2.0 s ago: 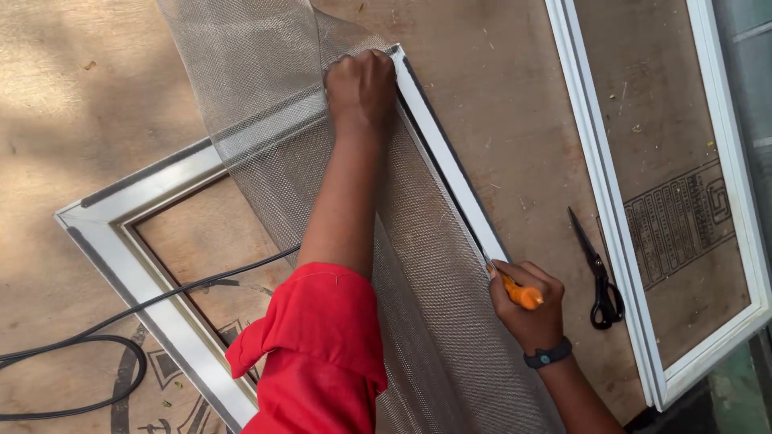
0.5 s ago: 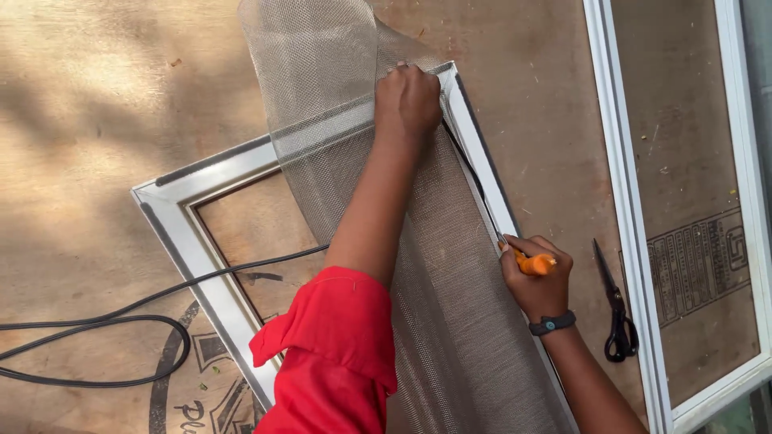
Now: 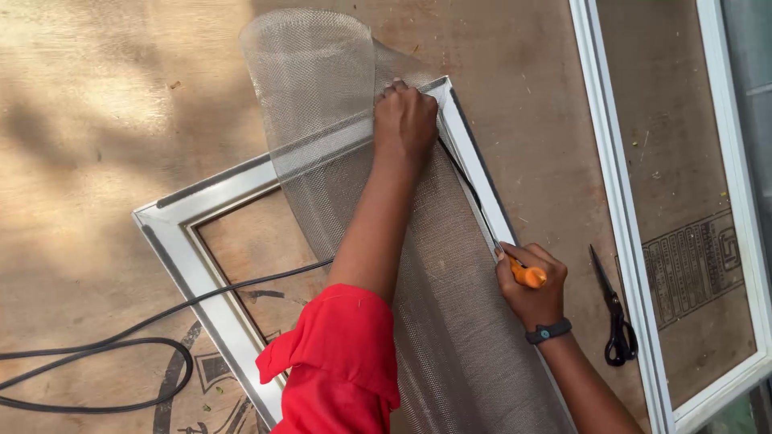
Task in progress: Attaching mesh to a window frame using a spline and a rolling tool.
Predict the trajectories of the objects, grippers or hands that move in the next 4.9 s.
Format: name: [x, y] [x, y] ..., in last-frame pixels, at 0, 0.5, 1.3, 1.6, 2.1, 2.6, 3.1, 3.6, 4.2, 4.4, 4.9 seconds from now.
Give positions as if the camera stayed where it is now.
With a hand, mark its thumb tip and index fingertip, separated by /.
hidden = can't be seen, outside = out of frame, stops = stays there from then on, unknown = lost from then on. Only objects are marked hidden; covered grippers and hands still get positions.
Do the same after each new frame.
orange spline roller: [525, 272] [533, 260] [510, 201] [527, 231] [507, 162] [515, 182] [507, 196] [510, 139] [510, 148] [499, 115] [607, 207]
grey mesh sheet: [420, 235] [436, 233] [426, 229] [435, 230] [427, 227] [427, 220] [432, 224] [444, 227] [439, 222] [438, 220] [408, 246]
black rubber spline cord: [157, 317] [167, 305] [167, 311] [160, 310] [159, 293] [152, 303] [157, 313] [152, 310] [158, 314] [157, 304] [156, 276]
left hand: [424, 113]/[422, 110] [436, 102]/[428, 100] [438, 104]/[436, 102] [443, 105]/[438, 101] [435, 96]/[432, 100] [427, 84]/[427, 89] [424, 87]/[426, 89] [442, 81]/[443, 86] [438, 74]/[437, 79] [438, 71]/[436, 78] [442, 90]/[417, 80]
right hand: [504, 247]/[504, 235] [510, 236]/[509, 223] [493, 191]/[493, 178] [504, 221]/[504, 212] [484, 170]/[487, 162] [487, 181]/[486, 177] [485, 185]/[485, 179] [485, 150]/[486, 144] [480, 139]/[480, 136] [474, 124]/[475, 122] [594, 188]/[585, 194]

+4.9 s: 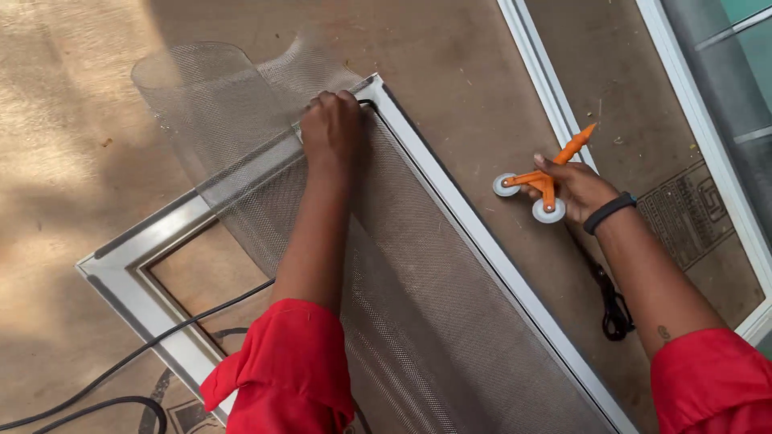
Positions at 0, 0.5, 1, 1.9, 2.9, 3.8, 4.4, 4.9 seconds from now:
orange spline roller: [551, 172] [604, 185] stops
black scissors: [604, 287] [604, 287] [604, 287] [605, 273] [476, 176] [474, 160] [532, 187] [588, 313]
black rubber spline cord: [151, 345] [112, 316] [102, 319] [84, 333] [91, 356] [102, 345] [121, 350] [135, 332]
left hand: [371, 112]/[347, 110] [378, 104]/[344, 105] [377, 107]/[341, 108] [378, 91]/[347, 85] [386, 80]/[381, 80] [391, 73]/[386, 69] [376, 58]/[371, 72] [389, 112]/[372, 80]
right hand: [540, 159]/[540, 166] [449, 321]/[469, 266] [435, 329]/[454, 272] [607, 316]/[620, 298] [490, 232]/[512, 204] [511, 211]/[522, 206] [526, 244]/[560, 247] [587, 354]/[603, 337]

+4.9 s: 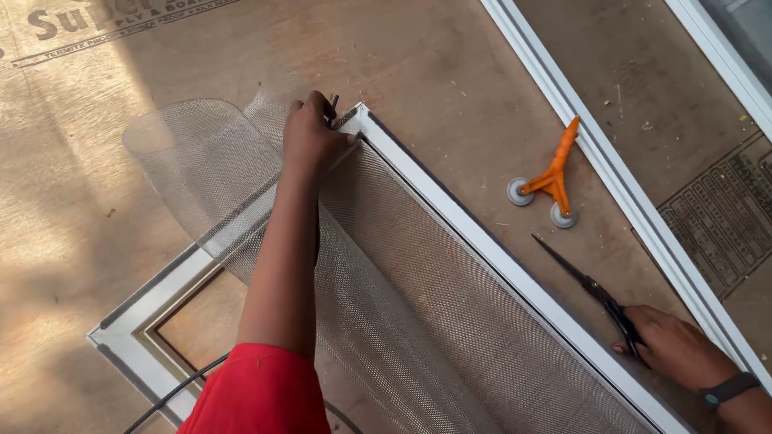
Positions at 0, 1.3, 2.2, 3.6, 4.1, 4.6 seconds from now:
orange spline roller: [554, 176] [489, 128] [379, 119] outside outside outside
black scissors: [600, 295] [588, 308] stops
white window frame: [368, 319] [368, 319] [368, 319] [375, 349] [395, 365] [382, 336]
black rubber spline cord: [175, 392] [208, 397] [225, 427] outside stops
left hand: [353, 142]/[330, 117] [339, 134]/[331, 122] [344, 136]/[331, 119] unknown
right hand: [612, 339]/[627, 318] [458, 134]/[474, 138] [362, 145]/[369, 139] outside outside outside

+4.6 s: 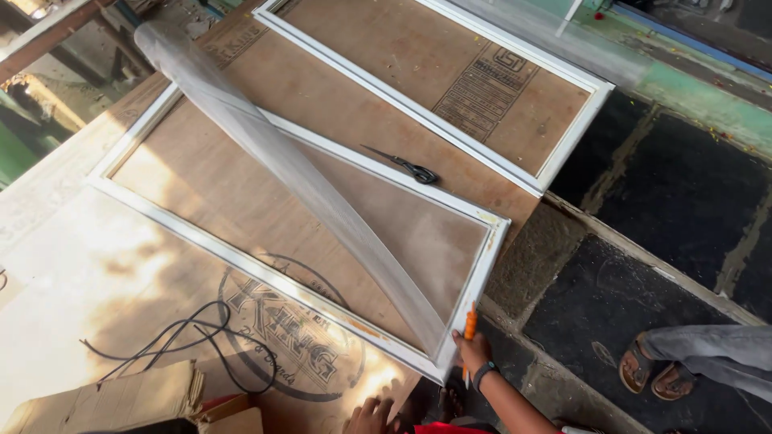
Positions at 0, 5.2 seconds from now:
orange spline roller: [469, 332] [534, 300]
white window frame: [302, 227] [310, 201]
right hand: [455, 330]/[459, 340] [509, 294]/[502, 284]

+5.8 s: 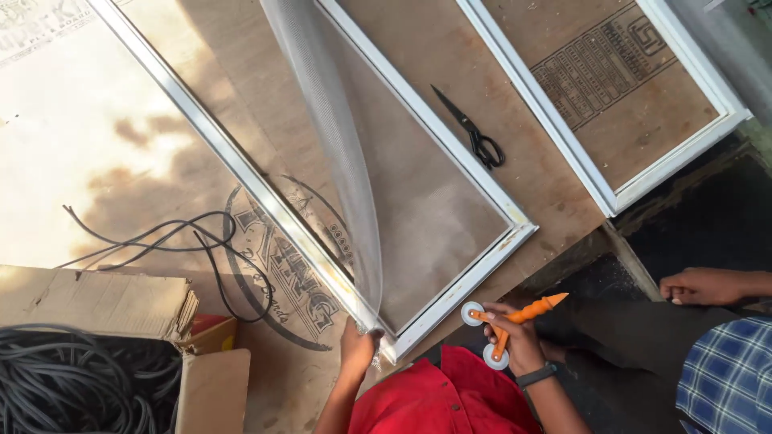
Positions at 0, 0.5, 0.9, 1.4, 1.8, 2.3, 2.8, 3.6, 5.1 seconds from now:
orange spline roller: [513, 319] [488, 328] [421, 329] [412, 334] [415, 337] [406, 337] [403, 340] [409, 339] [412, 322]
white window frame: [320, 151] [324, 177] [336, 195] [339, 205] [335, 195] stops
grey mesh sheet: [368, 157] [368, 157] [368, 157] [368, 157] [377, 192] [382, 192] [380, 173] [376, 171] [387, 189]
left hand: [379, 330]/[367, 314] [371, 345]/[345, 326] [388, 344]/[372, 347] [381, 341]/[368, 337] [359, 336]/[350, 327] [373, 327]/[389, 311] [384, 334]/[373, 305] [346, 328]/[349, 324] [353, 314]/[358, 318]
right hand: [492, 315]/[485, 307] [466, 330]/[462, 319] [405, 345]/[410, 338] [401, 344]/[412, 341] [398, 345]/[408, 342] [399, 344]/[408, 341] [396, 348]/[407, 345] [402, 348]/[412, 344] [397, 332]/[406, 331]

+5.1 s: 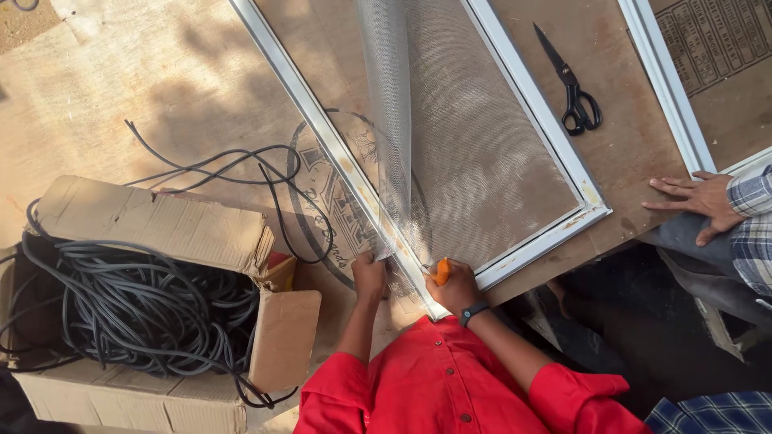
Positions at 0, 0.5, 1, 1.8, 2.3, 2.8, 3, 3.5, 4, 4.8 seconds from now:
orange spline roller: [442, 272] [445, 266] [450, 285] [441, 265] [431, 266] [419, 251] [436, 265] [418, 234] [441, 284] [445, 296]
grey mesh sheet: [434, 133] [431, 136] [426, 133] [431, 127] [427, 122] [425, 129] [427, 133] [431, 136] [429, 136] [414, 124]
left hand: [380, 259]/[384, 263] [375, 259]/[379, 257] [376, 258]/[379, 256] [401, 255]/[415, 235] [396, 237]/[389, 216] [395, 253]/[365, 214] [393, 252]/[364, 215] [395, 258]/[367, 216] [395, 256]/[378, 210] [382, 230]/[373, 209]
right hand: [426, 281]/[435, 280] [427, 281]/[432, 278] [429, 288]/[437, 285] [420, 273]/[427, 270] [419, 270]/[428, 268] [412, 260]/[420, 260] [416, 268]/[423, 265] [402, 241]/[406, 240] [436, 294]/[443, 292] [437, 304]/[446, 304]

